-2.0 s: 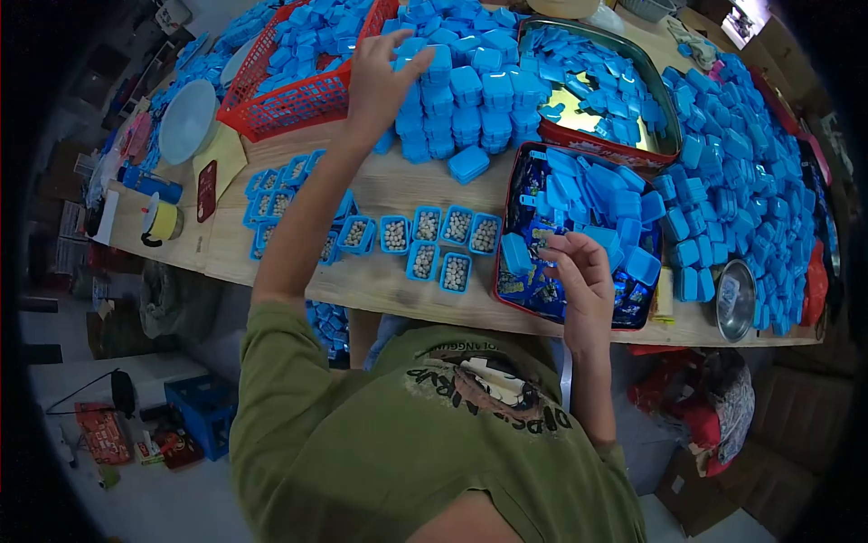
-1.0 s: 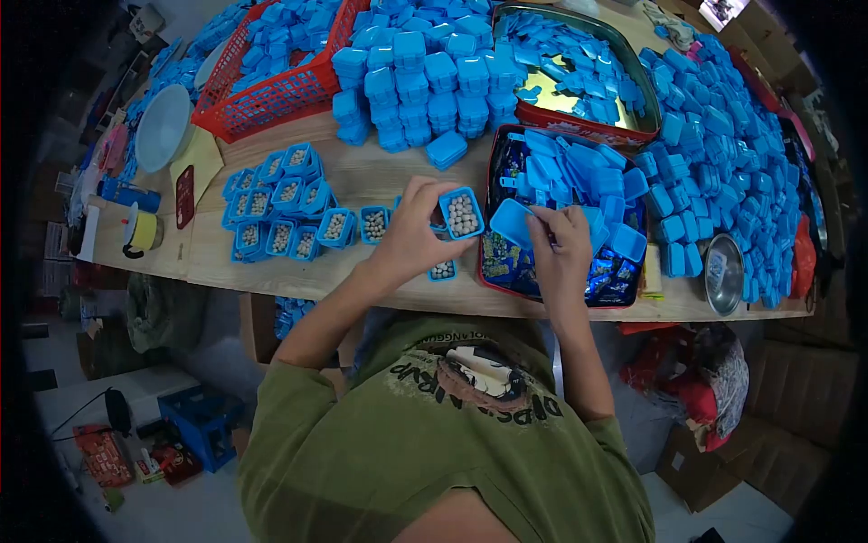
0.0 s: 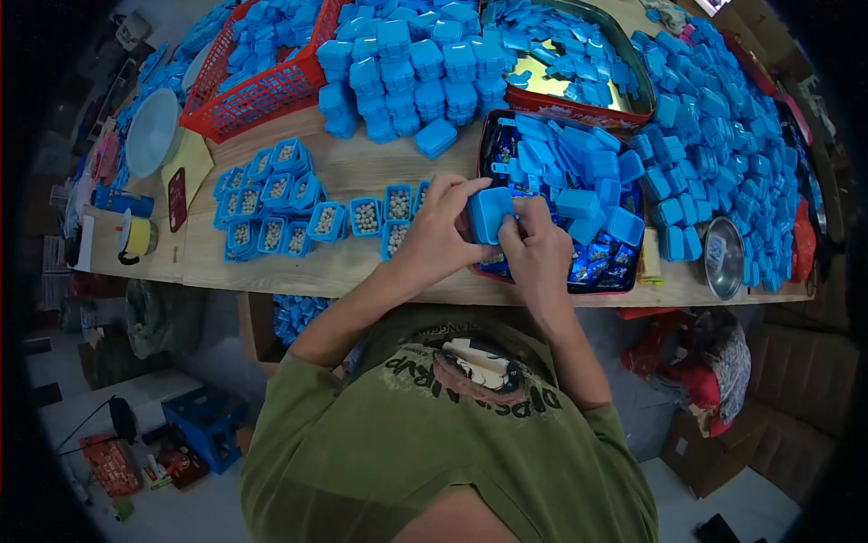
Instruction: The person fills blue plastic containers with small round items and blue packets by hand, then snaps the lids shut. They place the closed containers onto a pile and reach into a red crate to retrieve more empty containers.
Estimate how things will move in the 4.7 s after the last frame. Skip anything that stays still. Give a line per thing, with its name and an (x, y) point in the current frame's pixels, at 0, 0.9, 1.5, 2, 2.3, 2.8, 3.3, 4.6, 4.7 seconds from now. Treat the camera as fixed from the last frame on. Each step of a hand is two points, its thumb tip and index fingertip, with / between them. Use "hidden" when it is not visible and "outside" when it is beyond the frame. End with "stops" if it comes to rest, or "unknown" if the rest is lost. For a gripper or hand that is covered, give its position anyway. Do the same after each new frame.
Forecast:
blue plastic container of beads: (479, 219) (453, 211) (464, 206) (449, 205) (469, 230) (472, 237) (477, 233) (479, 223) (480, 224)
blue plastic insert tray: (492, 214) (464, 207) (475, 201) (460, 200) (480, 226) (481, 233) (486, 229) hidden hidden
small blue foil packet: hidden (515, 210) (482, 212) (464, 209) (479, 233) hidden hidden hidden hidden
small blue foil packet: hidden hidden hidden (503, 240) (488, 246) (480, 241) (485, 235) hidden hidden
left hand: (490, 248)/(489, 187) (466, 235)/(456, 183) (480, 233)/(469, 180) (459, 230)/(448, 175) (458, 257)/(477, 199) (480, 273)/(486, 211) (481, 266)/(486, 208) (482, 258)/(482, 195) (482, 257)/(482, 194)
right hand: (508, 219)/(517, 210) (517, 226)/(528, 228) (504, 214)/(521, 204) (513, 237)/(524, 230) (504, 230)/(511, 222) (494, 252)/(496, 233) (498, 243)/(504, 234) (493, 173)/(497, 185) (492, 175)/(496, 188)

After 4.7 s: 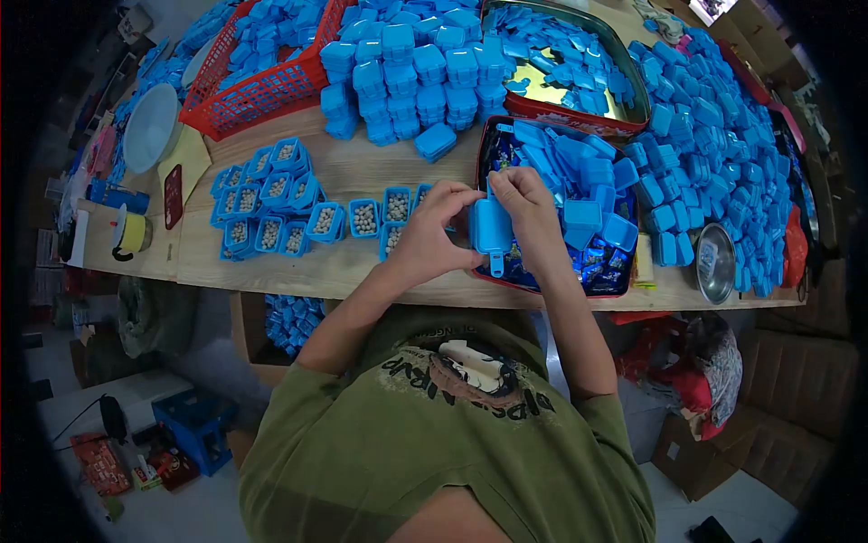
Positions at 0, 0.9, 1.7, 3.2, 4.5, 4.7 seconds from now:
blue plastic container of beads: (479, 227) (478, 231) (471, 213) (477, 213) (488, 224) (491, 242)
blue lid with tabs: (494, 227) (489, 231) (474, 203) (480, 206) (491, 218) (493, 236)
left hand: (480, 260)/(481, 198) (484, 264)/(486, 203) (470, 204)/(468, 178) (452, 200)/(476, 156) (489, 257)/(519, 231) (489, 271)/(523, 263)
right hand: (492, 179)/(495, 192) (491, 187)/(510, 183) (484, 212)/(502, 184) (477, 235)/(525, 187) (508, 244)/(519, 231) (508, 260)/(511, 215)

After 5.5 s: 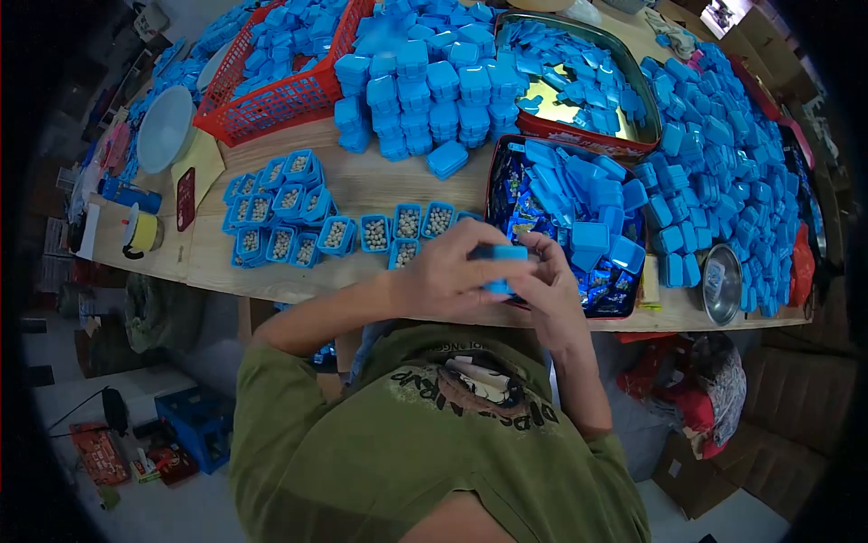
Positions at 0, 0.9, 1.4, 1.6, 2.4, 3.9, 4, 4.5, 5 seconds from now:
blue plastic container of beads: (505, 267) (492, 245) (510, 259) (513, 273) (461, 180) (448, 144) stops
blue lid with tabs: (509, 255) (495, 239) (512, 254) (515, 268) (462, 174) (448, 140) stops
blue plastic container of beads: (438, 220) (438, 220) (438, 220) (438, 220) (438, 220) (437, 207) (446, 212) (499, 220) (493, 224)
blue plastic insert tray: hidden hidden hidden hidden hidden hidden (610, 204) (549, 191) (510, 214)
left hand: (500, 298)/(530, 286) (505, 277)/(508, 199) (511, 299)/(540, 280) (514, 306)/(546, 303) (470, 185)/(456, 161) (436, 235)/(440, 180) (443, 236)/(446, 182) (508, 246)/(495, 191) (502, 252)/(497, 191)
right hand: (510, 275)/(520, 237) (516, 255)/(529, 247) (528, 285)/(527, 237) (526, 301)/(521, 249) (523, 252)/(525, 222) (580, 209)/(597, 195) (600, 199)/(620, 185) (543, 216)/(560, 204) (505, 249)/(510, 236)

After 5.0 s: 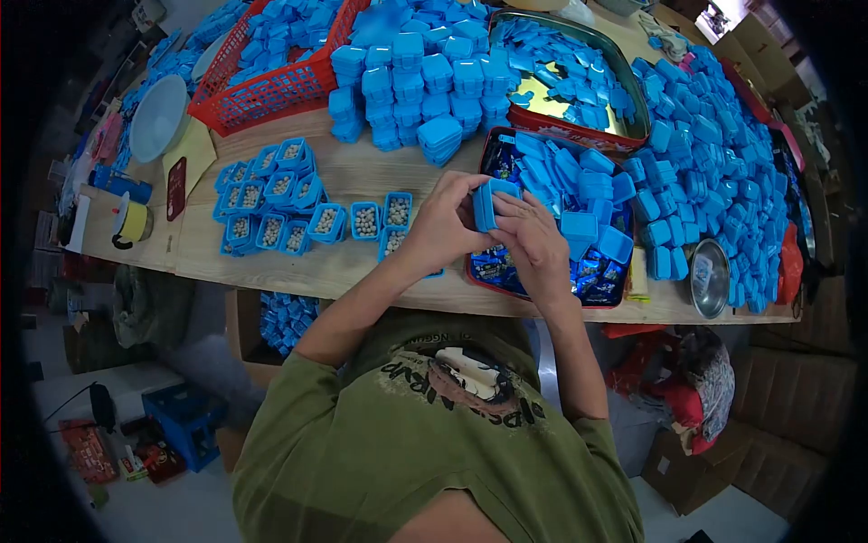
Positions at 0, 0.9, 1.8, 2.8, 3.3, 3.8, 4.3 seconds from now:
blue plastic container of beads: (484, 208) (486, 214) (453, 202) (474, 235) (486, 235) (485, 228) (473, 212)
blue plastic insert tray: (500, 201) (499, 209) (458, 197) (480, 233) (487, 235) (488, 225) (480, 210)
small blue foil packet: hidden hidden hidden (485, 237) (487, 242) (487, 228) (480, 212)
blue lid with tabs: hidden hidden hidden hidden hidden (511, 142) (514, 231)
left hand: (492, 238)/(488, 179) (500, 248)/(496, 184) (468, 228)/(455, 175) (473, 265)/(486, 207) (486, 269)/(492, 210) (486, 260)/(488, 201) (481, 245)/(478, 186)
right hand: (495, 234)/(500, 221) (500, 243)/(498, 232) (491, 268)/(482, 242) (500, 226)/(498, 218) (491, 228)/(502, 211) (514, 140)/(514, 135) (511, 235)/(521, 225)

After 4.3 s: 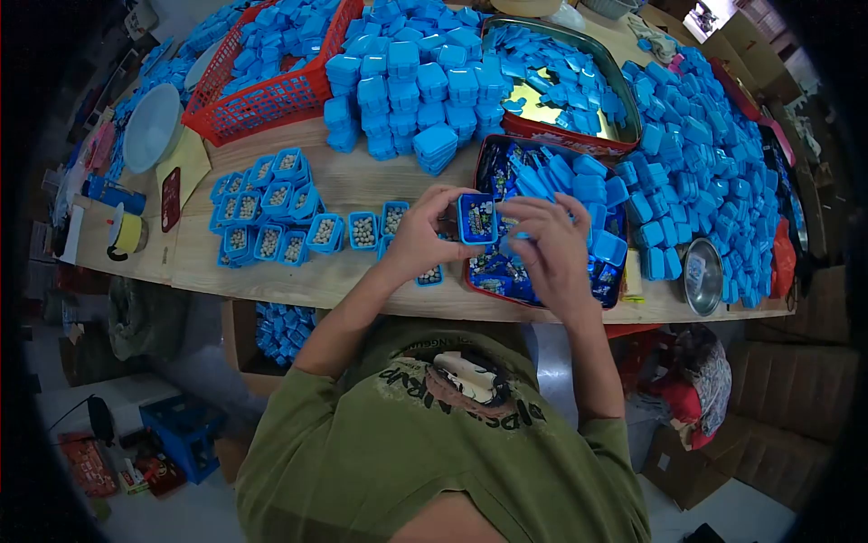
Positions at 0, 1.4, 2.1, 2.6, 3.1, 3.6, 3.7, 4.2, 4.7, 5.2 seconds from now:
blue plastic container of beads: (473, 221) (483, 246) (480, 245) (484, 247) (491, 243) (485, 226) (483, 227) (480, 224) (478, 226) (488, 236)
blue lid with tabs: (513, 239) (496, 246) (493, 244) (493, 247) (499, 241) (489, 220) (486, 223) (483, 220) (478, 219) (486, 228)
left hand: (480, 252)/(475, 195) (483, 276)/(493, 213) (480, 278)/(488, 212) (484, 277)/(489, 215) (493, 263)/(496, 217) (474, 211)/(484, 196) (465, 204)/(483, 193) (458, 203)/(477, 186) (486, 239)/(482, 193) (496, 264)/(516, 221)
right hand: (510, 242)/(520, 233) (504, 204)/(499, 217) (495, 207)/(502, 212) (493, 211)/(503, 209) (501, 209)/(520, 192) (489, 239)/(492, 214) (486, 239)/(493, 210) (478, 244)/(492, 213) (480, 252)/(491, 218) (500, 246)/(511, 234)

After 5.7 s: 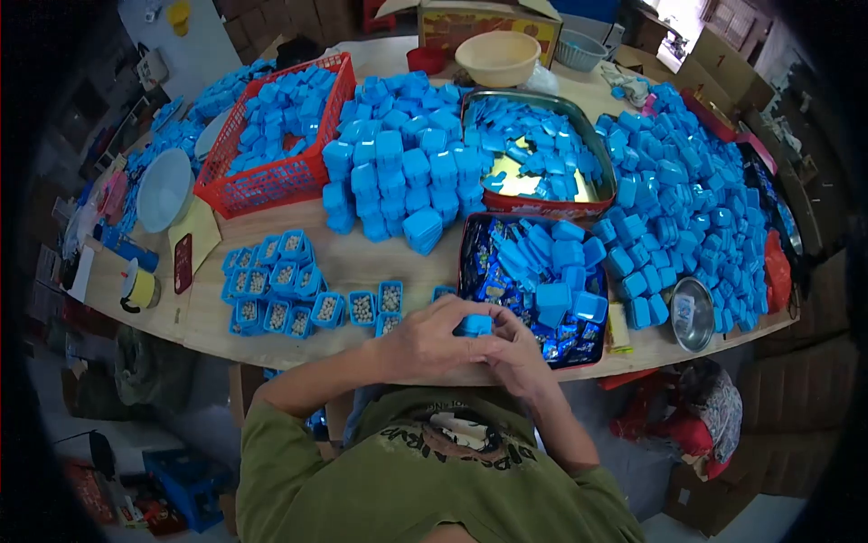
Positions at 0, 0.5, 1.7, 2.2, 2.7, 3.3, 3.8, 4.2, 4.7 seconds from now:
blue plastic container of beads: (476, 326) (456, 287) (474, 309) (474, 334) (469, 333) (426, 203) (416, 199) stops
blue lid with tabs: (477, 322) (458, 282) (476, 304) (475, 330) (470, 327) (426, 197) (417, 194) stops
left hand: (482, 357)/(499, 344) (455, 286)/(445, 244) (484, 345)/(503, 316) (475, 369)/(492, 355) (468, 358)/(486, 325) (435, 195)/(411, 182) (425, 188)/(405, 183) (437, 297)/(438, 259) (439, 322)/(445, 284)
right hand: (483, 342)/(475, 309) (471, 315)/(476, 285) (494, 324)/(505, 322) (481, 354)/(479, 314) (478, 334)/(478, 312) (491, 318)/(493, 293) (494, 323)/(493, 303) (632, 521)/(576, 516) (577, 499)/(560, 470)

